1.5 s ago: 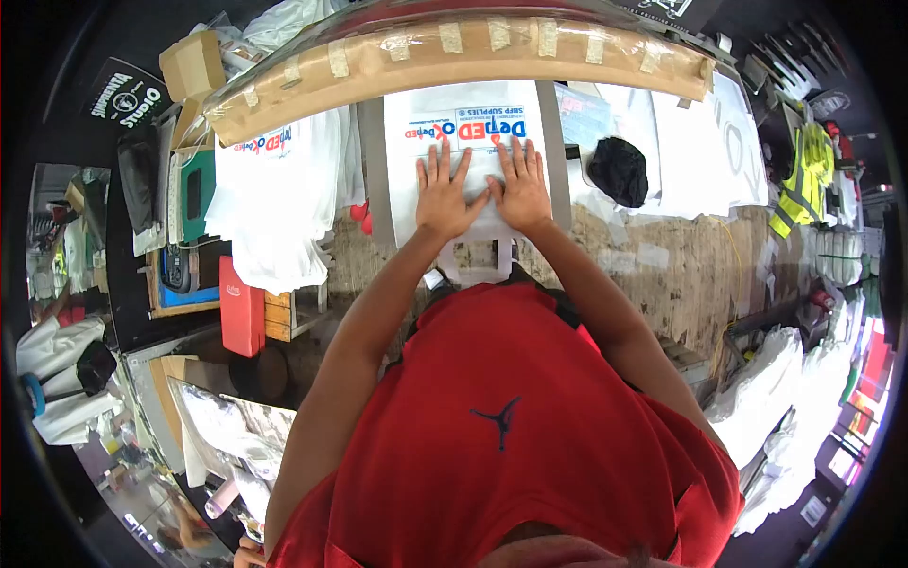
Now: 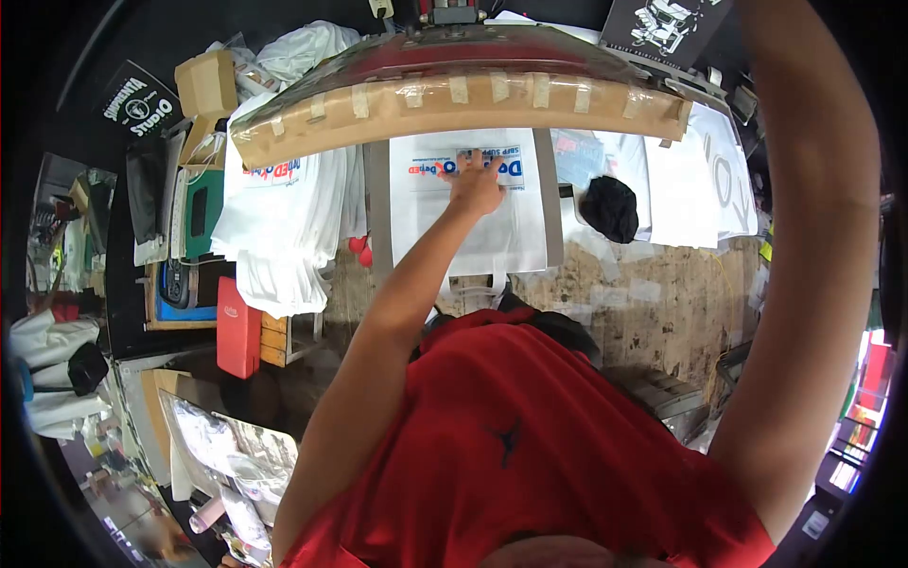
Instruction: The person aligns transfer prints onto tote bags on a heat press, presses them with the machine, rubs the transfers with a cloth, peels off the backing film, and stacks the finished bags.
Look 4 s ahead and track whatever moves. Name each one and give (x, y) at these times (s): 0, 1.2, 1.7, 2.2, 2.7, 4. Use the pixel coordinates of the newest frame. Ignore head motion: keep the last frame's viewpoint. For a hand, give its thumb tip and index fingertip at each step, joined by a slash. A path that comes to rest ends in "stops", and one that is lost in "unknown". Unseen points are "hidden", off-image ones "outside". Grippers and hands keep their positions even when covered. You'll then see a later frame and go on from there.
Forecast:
left hand: (502, 187)/(498, 156) (481, 184)/(486, 152) stops
right hand: (524, 46)/(539, 30) (500, 77)/(513, 62) (495, 80)/(508, 65) (492, 80)/(506, 65) stops

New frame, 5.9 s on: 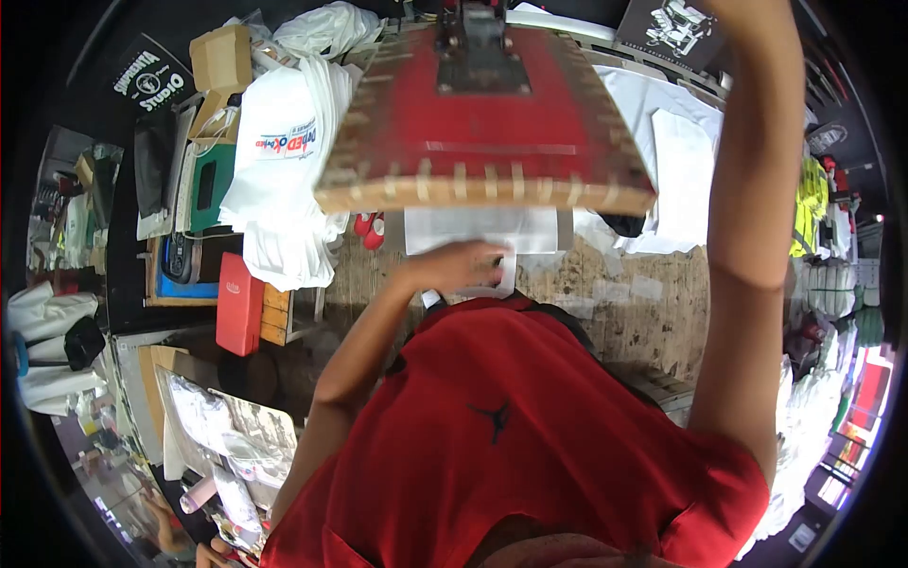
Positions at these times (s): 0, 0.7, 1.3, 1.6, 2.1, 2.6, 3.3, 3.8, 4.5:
red heat press upper platen with handle: (482, 106) (509, 106) (522, 138) (507, 127) (460, 160) (465, 156) (460, 159) (453, 153) (453, 147)
left hand: (497, 295)/(507, 273) (525, 211)/(526, 163) (535, 221)/(530, 174) (520, 215)/(522, 185) (509, 226)/(493, 193) (508, 219)/(483, 199) stops
right hand: outside (493, 223)/(488, 194) (487, 215)/(492, 198) (488, 227)/(493, 219) unknown

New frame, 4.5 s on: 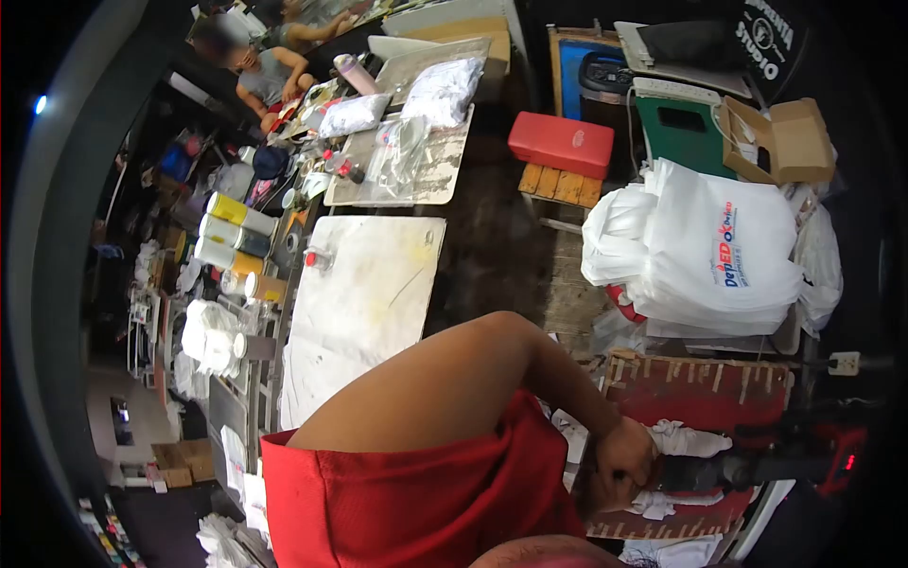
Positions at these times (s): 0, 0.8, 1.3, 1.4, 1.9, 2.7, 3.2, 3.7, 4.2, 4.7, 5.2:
red heat press upper platen with handle: (684, 454) (691, 487) (689, 481) (686, 480) (682, 479) (678, 473) (685, 481) (679, 478) (662, 491) (676, 510) (676, 510)
left hand: (606, 494)/(629, 477) (709, 495)/(736, 468) (716, 482)/(731, 441) (717, 478)/(733, 440) (713, 480)/(738, 439) (715, 481)/(733, 440) (715, 486)/(732, 441) (713, 480)/(721, 446) (722, 478)/(723, 446) (606, 408)/(594, 398) (546, 437)/(544, 429)

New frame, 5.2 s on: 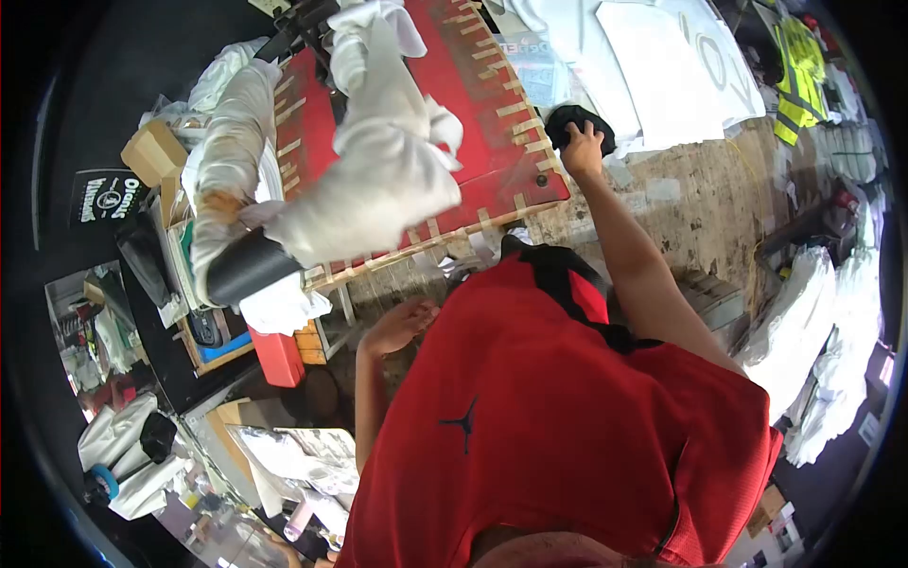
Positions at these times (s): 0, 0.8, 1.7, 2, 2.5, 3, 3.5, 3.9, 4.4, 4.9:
black bunched cloth: (577, 132) (553, 270) (473, 265) (478, 244) (453, 137) (390, 190) (389, 186) (405, 199) (395, 179) (401, 180)
left hand: (435, 308)/(438, 306) (532, 298)/(564, 264) (468, 280)/(463, 253) (474, 250)/(456, 232) (437, 248)/(436, 238) (452, 285)/(448, 279) (403, 263)/(384, 247) (402, 266)/(386, 251) (389, 263)/(386, 260) (254, 496)/(265, 468)
right hand: (566, 140)/(571, 119) (574, 268)/(556, 249) (486, 284)/(446, 253) (472, 233)/(453, 226) (421, 134)/(428, 113) (370, 208)/(362, 198) (366, 207)/(356, 202) (372, 217)/(364, 209) (355, 198)/(353, 189) (358, 195)/(355, 186)

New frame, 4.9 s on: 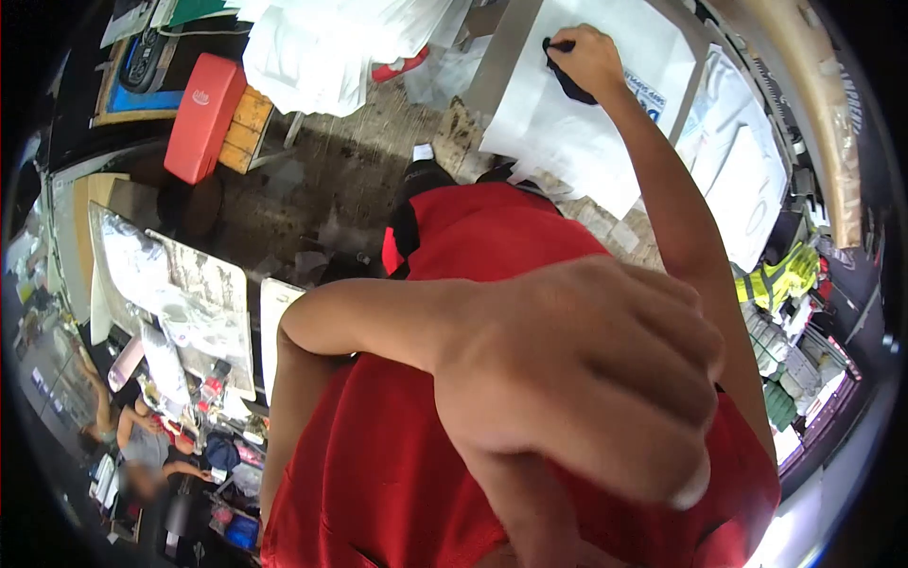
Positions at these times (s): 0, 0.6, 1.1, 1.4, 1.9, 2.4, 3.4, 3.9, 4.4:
black bunched cloth: (570, 72) (608, 98) (547, 29) (641, 81) (582, 44) (666, 94) (619, 75) (623, 89) (634, 110)
left hand: outside/(680, 471) (688, 515)/(722, 406) (769, 338)/(758, 282) (685, 248)/(694, 236) (591, 208)/(607, 201) (601, 194)/(620, 193) (550, 172)/(547, 167) (445, 183)/(444, 183) (427, 183)/(427, 186)
right hand: (551, 47)/(553, 37) (599, 89)/(602, 76) (539, 29)/(546, 22) (637, 75)/(642, 68) (585, 41)/(590, 33) (662, 89)/(669, 84) (616, 68)/(624, 68) (617, 104)/(626, 72) (634, 122)/(638, 90)

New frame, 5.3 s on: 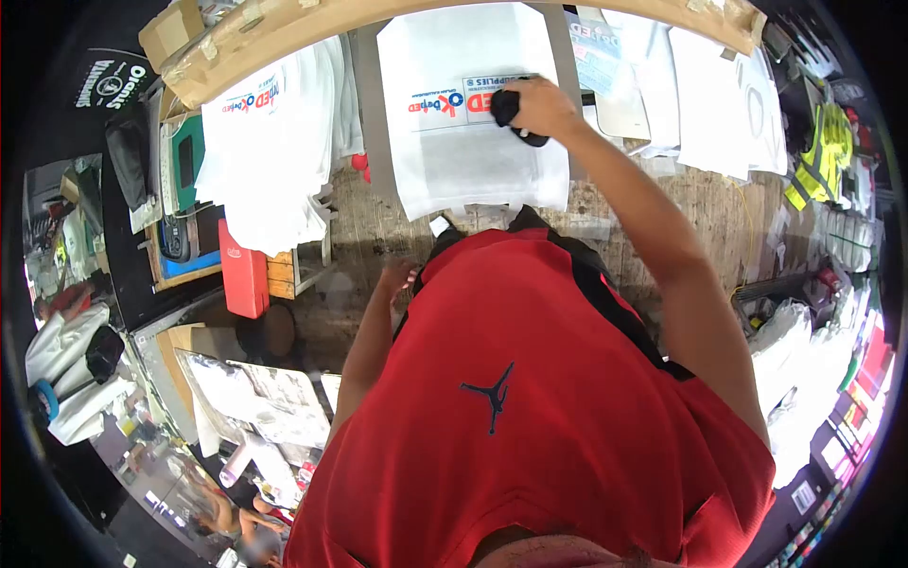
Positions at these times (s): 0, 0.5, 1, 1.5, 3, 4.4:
black bunched cloth: (515, 112) (507, 112) (498, 110) (539, 99) (515, 97) (415, 122)
left hand: (412, 257)/(416, 262) (406, 252)/(410, 255) (407, 266)/(409, 268) (404, 272)/(407, 273) (399, 279)/(404, 280) (387, 220)/(398, 223)
right hand: (515, 114)/(506, 88) (509, 113)/(499, 85) (504, 112)/(487, 85) (542, 106)/(526, 79) (513, 107)/(495, 76) (402, 115)/(397, 109)

